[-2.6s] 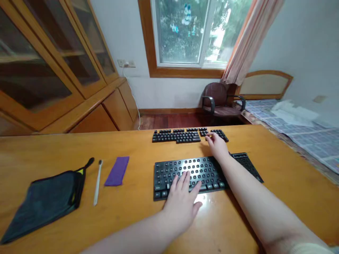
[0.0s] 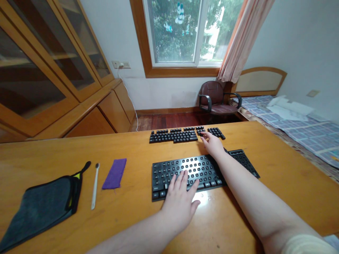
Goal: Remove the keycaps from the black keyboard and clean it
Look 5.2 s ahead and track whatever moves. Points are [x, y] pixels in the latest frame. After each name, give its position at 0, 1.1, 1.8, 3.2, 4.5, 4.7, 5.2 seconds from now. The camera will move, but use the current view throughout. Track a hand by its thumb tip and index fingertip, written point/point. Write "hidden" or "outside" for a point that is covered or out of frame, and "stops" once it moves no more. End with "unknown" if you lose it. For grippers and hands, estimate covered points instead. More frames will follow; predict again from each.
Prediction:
right hand: [201, 138]/[200, 134] [206, 134]/[204, 129] [202, 135]/[200, 131] [202, 135]/[201, 134] [197, 131]/[196, 130] stops

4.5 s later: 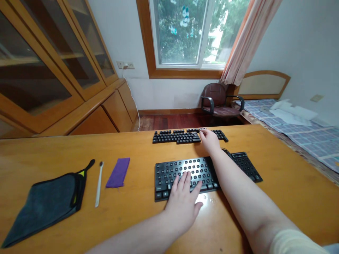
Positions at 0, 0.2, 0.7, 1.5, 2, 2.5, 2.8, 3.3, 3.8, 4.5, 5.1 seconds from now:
black wire keycap puller: [203, 132] [203, 133] [201, 133] [203, 132] [188, 171] [188, 172] stops
right hand: [201, 132]/[199, 132] [200, 133]/[198, 133] [199, 134]/[197, 133] [200, 133]/[198, 133] [193, 170]/[193, 171] [192, 126]/[193, 129] [193, 128]/[194, 133] [191, 129]/[193, 134] [190, 129]/[192, 134] [195, 127]/[195, 131] [196, 127]/[198, 131]

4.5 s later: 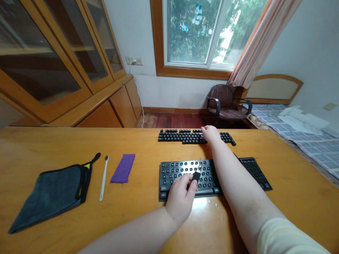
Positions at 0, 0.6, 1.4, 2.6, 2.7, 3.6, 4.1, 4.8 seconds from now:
black wire keycap puller: [197, 174] [197, 175] [197, 175] [192, 172] [195, 171] [196, 169] [201, 166] [197, 181]
left hand: [195, 181]/[195, 189] [194, 181]/[195, 188] [194, 181]/[196, 189] [189, 179]/[192, 184] [190, 180]/[194, 184] [214, 223]/[210, 196] [211, 211]/[207, 184] [208, 206]/[203, 184]
right hand: [202, 128]/[202, 132] [203, 127]/[204, 132] [202, 128]/[203, 132] [214, 149]/[198, 149] [189, 180]/[183, 173] [190, 169]/[192, 173] [197, 164]/[197, 168] [195, 186]/[194, 182]

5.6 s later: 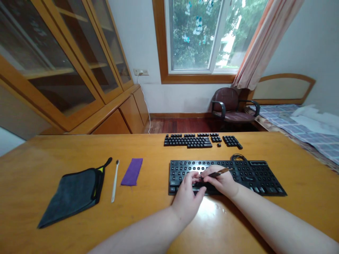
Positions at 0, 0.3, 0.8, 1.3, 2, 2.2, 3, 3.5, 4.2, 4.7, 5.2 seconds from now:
black wire keycap puller: [216, 174] [212, 172] [214, 175] [216, 174] [212, 183] [214, 181] [221, 173] [207, 181] [212, 172] [188, 139] [186, 146]
black keycap: [198, 181] [196, 181] [197, 180] [197, 180] [195, 182] [195, 182] [192, 176] [195, 178] [203, 170] [185, 144] [185, 149]
left hand: [201, 188]/[199, 175] [199, 185]/[200, 177] [198, 184]/[200, 178] [198, 184]/[199, 179] [197, 183]/[199, 179] [198, 185]/[201, 180] [192, 178]/[191, 171] [194, 182]/[194, 169] [194, 182]/[195, 178] [205, 193]/[207, 197] [206, 195]/[208, 199]
right hand: [205, 179]/[203, 179] [202, 178]/[201, 179] [202, 182]/[199, 179] [206, 180]/[200, 178] [203, 188]/[196, 183] [204, 187]/[197, 185] [213, 170]/[206, 177] [200, 183]/[192, 176] [202, 174]/[204, 169] [185, 144]/[186, 141] [186, 150]/[186, 148]

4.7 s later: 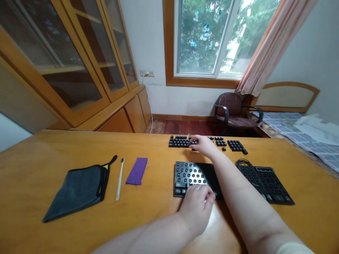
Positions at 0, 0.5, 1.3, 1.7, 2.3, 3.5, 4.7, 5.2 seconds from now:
black wire keycap puller: [194, 141] [191, 148] [192, 146] [192, 146] [194, 139] [208, 177] [220, 167] [217, 172]
left hand: [211, 196]/[214, 200] [213, 198]/[214, 202] [214, 197]/[215, 202] [213, 198]/[214, 202] [214, 202]/[215, 204] [217, 219]/[212, 189] [208, 193]/[204, 176] [201, 182]/[199, 173]
right hand: [191, 146]/[192, 143] [191, 152]/[190, 149] [191, 150]/[191, 148] [191, 151]/[192, 148] [192, 138]/[192, 142] [202, 180]/[203, 184] [215, 164]/[209, 172] [210, 171]/[204, 175]

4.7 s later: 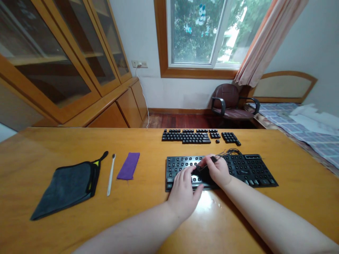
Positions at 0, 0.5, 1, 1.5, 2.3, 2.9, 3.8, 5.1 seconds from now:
black wire keycap puller: [211, 160] [208, 165] [206, 166] [209, 169] [205, 166] [213, 165] [202, 169] [207, 166]
black keycap: [195, 172] [192, 172] [192, 174] [190, 167] [188, 174] [189, 167] [194, 171] [178, 143]
left hand: [199, 185]/[196, 169] [193, 175]/[191, 166] [193, 176]/[192, 169] [190, 171]/[190, 163] [195, 175]/[189, 170] [190, 169]/[187, 162] [194, 172]/[191, 168] [178, 145]/[178, 144]
right hand: [206, 157]/[200, 165] [201, 164]/[195, 169] [198, 172]/[193, 173] [199, 175]/[194, 170] [198, 170]/[192, 174] [207, 164]/[200, 168] [193, 175]/[194, 169] [200, 166]/[199, 166]

